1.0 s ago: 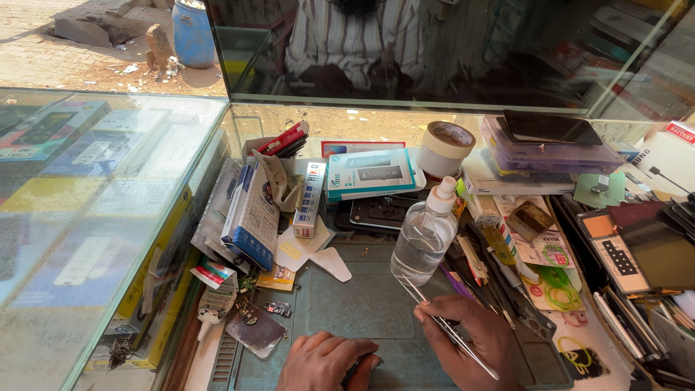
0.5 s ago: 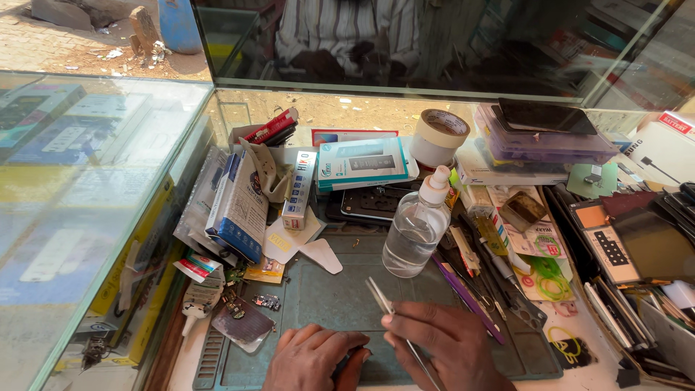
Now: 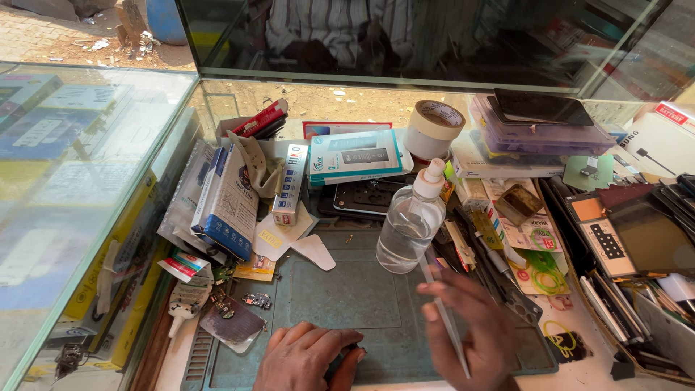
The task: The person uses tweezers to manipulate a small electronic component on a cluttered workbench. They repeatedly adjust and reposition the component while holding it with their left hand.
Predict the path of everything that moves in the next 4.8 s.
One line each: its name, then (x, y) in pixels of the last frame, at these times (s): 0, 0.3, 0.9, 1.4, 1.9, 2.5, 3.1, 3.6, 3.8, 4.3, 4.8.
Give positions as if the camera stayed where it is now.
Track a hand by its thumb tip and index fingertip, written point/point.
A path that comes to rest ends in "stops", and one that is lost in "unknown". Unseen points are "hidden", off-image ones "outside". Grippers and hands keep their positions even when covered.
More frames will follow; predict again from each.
metal tweezers: (445, 317) (418, 322) (424, 316) (423, 316) (420, 315) (408, 311) (414, 312) (425, 310) (432, 308) (423, 312) (442, 311)
small dark electronic component: (343, 357) (344, 354) (347, 352) (349, 351) (348, 350) (351, 349) (351, 349) (351, 346) (352, 346) (352, 346) hidden
left hand: (357, 357)/(357, 335) (359, 356)/(357, 335) (361, 356)/(359, 336) (362, 358)/(361, 334) (363, 358)/(361, 333) (362, 358)/(359, 332) (364, 356)/(360, 331) (364, 350)/(358, 329) (364, 352)/(357, 330) (365, 352)/(359, 329) (347, 336)/(341, 331)
right hand: (421, 310)/(431, 288) (406, 318)/(409, 300) (408, 312)/(412, 293) (407, 311)/(412, 293) (404, 313)/(410, 285) (390, 315)/(393, 291) (395, 312)/(401, 291) (413, 309)/(414, 285) (415, 315)/(421, 289) (413, 311)/(416, 294) (416, 316)/(432, 297)

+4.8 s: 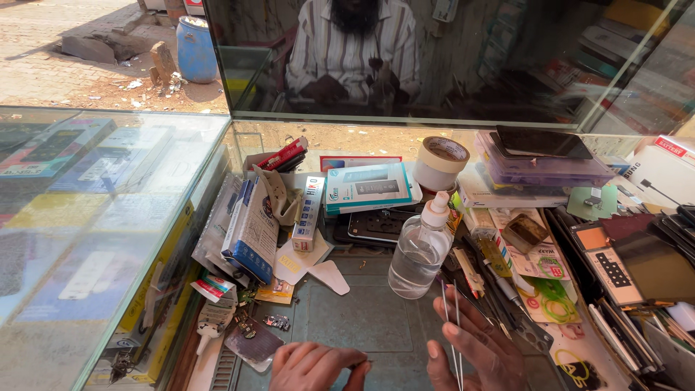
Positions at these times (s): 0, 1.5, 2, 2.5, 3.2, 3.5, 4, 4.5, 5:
metal tweezers: (454, 337) (532, 383) (422, 337) (405, 353) (441, 371) (433, 377) (432, 380) stops
left hand: (360, 363)/(354, 357) outside/(367, 382) (359, 377)/(356, 370) (376, 376)/(365, 369) (360, 359)/(365, 337) (360, 362)/(360, 328) (366, 366)/(365, 334) (364, 365)/(370, 341) (367, 366)/(373, 339)
right hand: (428, 342)/(444, 322) (567, 375)/outside (420, 374)/(417, 327) (401, 362)/(399, 345) (415, 366)/(413, 347) (410, 374)/(413, 360) (405, 375)/(410, 362) (405, 376)/(407, 364) (408, 381)/(408, 367)

